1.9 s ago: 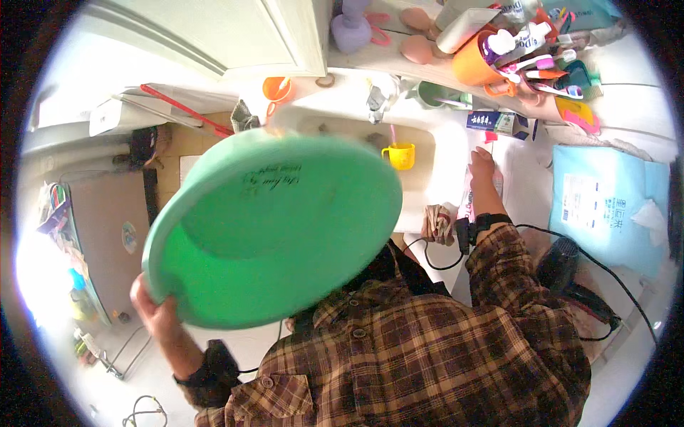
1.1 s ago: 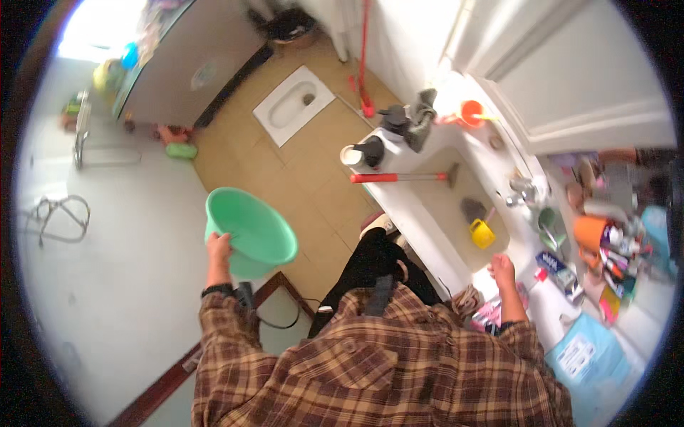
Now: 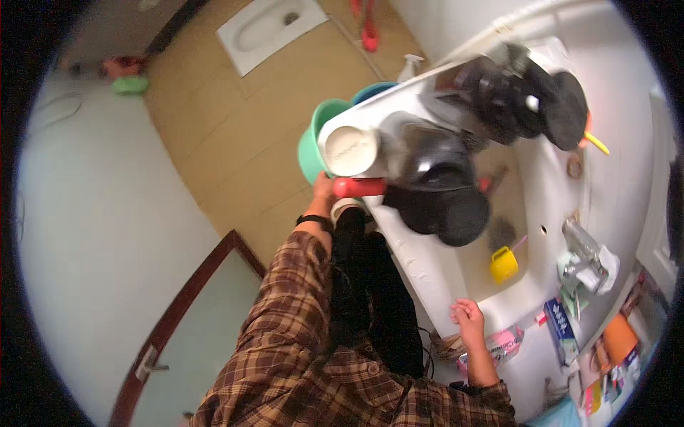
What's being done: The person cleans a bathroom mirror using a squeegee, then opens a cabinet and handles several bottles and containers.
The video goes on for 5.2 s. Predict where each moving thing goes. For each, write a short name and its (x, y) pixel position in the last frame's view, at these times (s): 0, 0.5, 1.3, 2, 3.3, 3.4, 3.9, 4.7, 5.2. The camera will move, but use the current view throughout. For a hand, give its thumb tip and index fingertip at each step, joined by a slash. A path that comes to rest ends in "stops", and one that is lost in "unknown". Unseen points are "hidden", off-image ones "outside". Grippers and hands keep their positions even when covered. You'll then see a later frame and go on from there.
yellow cup with pink toothbrush: (503, 265) (503, 265) (486, 259) (498, 283) (437, 277) (432, 281) (390, 245) (358, 215) (351, 212)
left hand: (335, 170)/(330, 169) (317, 182)/(321, 183) (386, 276)/(389, 270) (406, 292)/(409, 283) (398, 286)/(397, 275) (393, 286)/(394, 275) (359, 250)/(357, 241) (328, 229)/(332, 207) (292, 189)/(282, 162)
right hand: (451, 304)/(452, 297) (448, 282)/(450, 274) (485, 241)/(495, 240) (504, 276)/(508, 276) (441, 282)/(460, 270) (449, 281)/(475, 264) (397, 270)/(411, 240) (400, 254)/(411, 222) (429, 273)/(431, 257)

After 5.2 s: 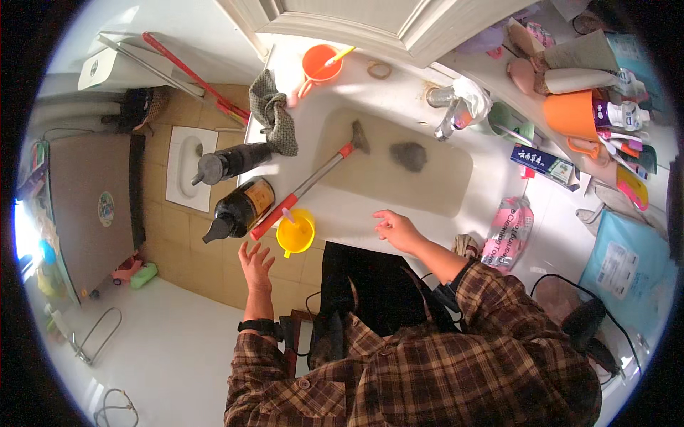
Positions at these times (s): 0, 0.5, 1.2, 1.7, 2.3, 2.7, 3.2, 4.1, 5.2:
yellow cup with pink toothbrush: (295, 232) (295, 232) (306, 236) (292, 227) (280, 224) (282, 234) stops
red-handled squeegee: (312, 179) (312, 179) (314, 179) (375, 202) (383, 217) stops
left hand: (252, 246)/(241, 238) (268, 239)/(264, 229) (290, 246)/(288, 247) (278, 237)/(274, 240) (254, 224)/(248, 226) (241, 238)/(233, 241) (271, 261)/(270, 258) (301, 236)/(298, 216) (281, 250)/(275, 234)
right hand: (373, 224)/(369, 213) (319, 198)/(307, 185) (321, 172)/(317, 167) (370, 201)/(369, 201) (393, 237)/(385, 225) (447, 227)/(446, 211) (630, 200)/(635, 184) unknown

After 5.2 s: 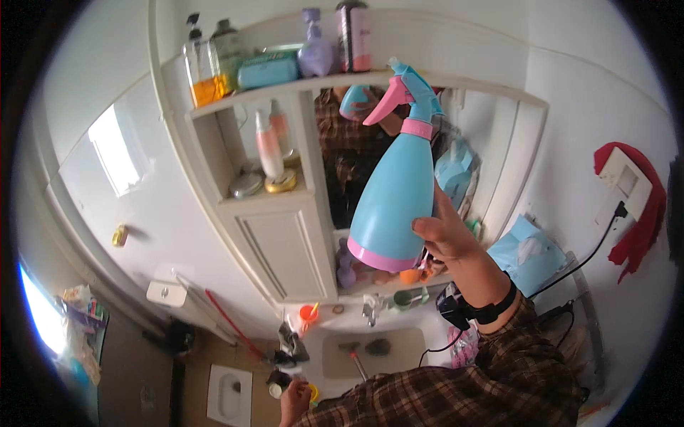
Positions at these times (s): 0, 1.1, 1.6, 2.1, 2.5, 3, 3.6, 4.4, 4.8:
blue and pink spray bottle: (393, 192) (307, 335) (306, 357) (283, 372) (292, 383) outside outside outside outside
left hand: (302, 384)/(299, 381) (319, 331)/(299, 322) (312, 344)/(305, 341) (284, 367)/(281, 363) (297, 385)/(295, 381) outside outside outside outside
right hand: (413, 217)/(393, 153) (323, 359)/(319, 312) (340, 365)/(326, 340) (379, 361)/(373, 353) (372, 361)/(367, 356) (378, 361)/(372, 358) (371, 360)/(364, 357) stops

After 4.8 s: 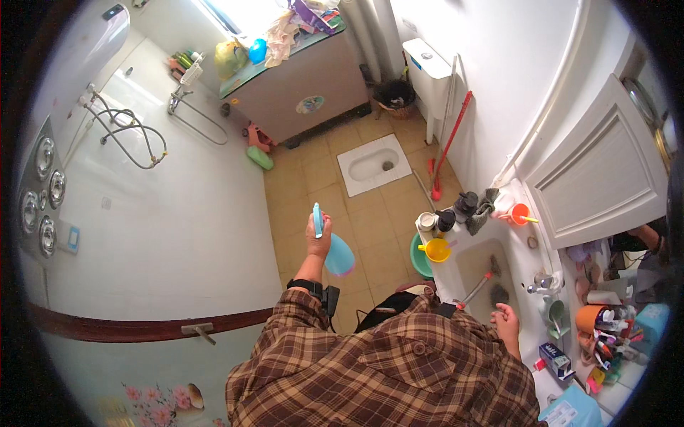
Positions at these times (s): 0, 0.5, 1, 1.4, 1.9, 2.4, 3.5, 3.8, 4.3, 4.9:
blue and pink spray bottle: (335, 250) (369, 259) (421, 286) (447, 289) (441, 285) (444, 276) stops
left hand: (322, 214)/(318, 212) (357, 236)/(352, 225) (419, 287)/(415, 279) (445, 295)/(447, 285) (435, 290)/(444, 281) (438, 279)/(444, 266) (425, 260)/(434, 251) (437, 268)/(449, 255) (435, 260)/(446, 247) (475, 258)/(483, 247)
right hand: (490, 310)/(491, 301) (485, 312)/(486, 305) (476, 328)/(478, 322) (471, 337)/(474, 331) (467, 343)/(470, 337) (465, 343)/(468, 337) unknown

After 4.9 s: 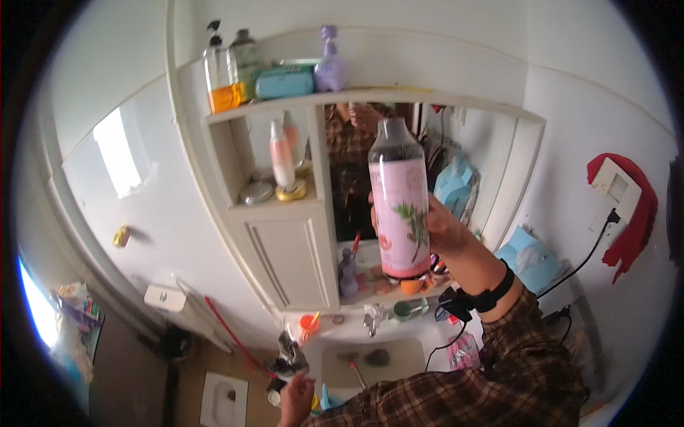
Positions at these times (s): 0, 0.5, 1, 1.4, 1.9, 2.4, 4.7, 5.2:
dark bottle with pink label: (400, 203) (338, 313) (303, 321) (306, 325) (309, 327) (319, 331) (434, 359) (450, 327)
left hand: (305, 377)/(301, 367) (298, 325)/(297, 293) (279, 312)/(280, 298) (277, 312)/(284, 307) (267, 319)/(288, 312) (283, 330)/(301, 320) (330, 422)/(329, 415) outside
right hand: (428, 232)/(370, 197) (350, 305)/(315, 315) (321, 311)/(304, 329) (327, 316)/(311, 331) (330, 319)/(314, 334) (337, 322)/(321, 337) (427, 357)/(433, 354) (444, 322)/(457, 318)

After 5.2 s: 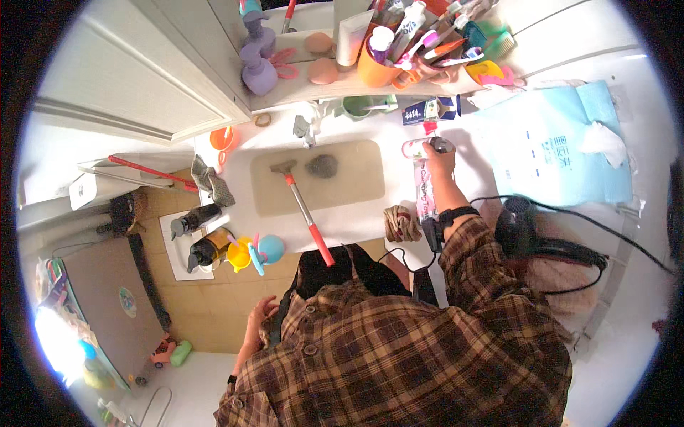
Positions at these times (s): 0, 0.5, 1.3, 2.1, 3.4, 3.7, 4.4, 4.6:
dark bottle with pink label: (424, 147) (432, 142) hidden hidden hidden hidden (436, 207) (436, 207)
yellow comb: hidden hidden hidden hidden hidden (189, 199) (277, 206) (288, 209)
left hand: (262, 299)/(268, 292) (271, 315)/(268, 304) (256, 239)/(260, 226) (248, 238)/(246, 222) (226, 276)/(218, 261) (199, 255)/(207, 217) (267, 244)/(279, 250) (266, 245)/(279, 252)
right hand: (417, 138)/(435, 136) (413, 136)/(440, 134) (551, 36)/(565, 2) unknown

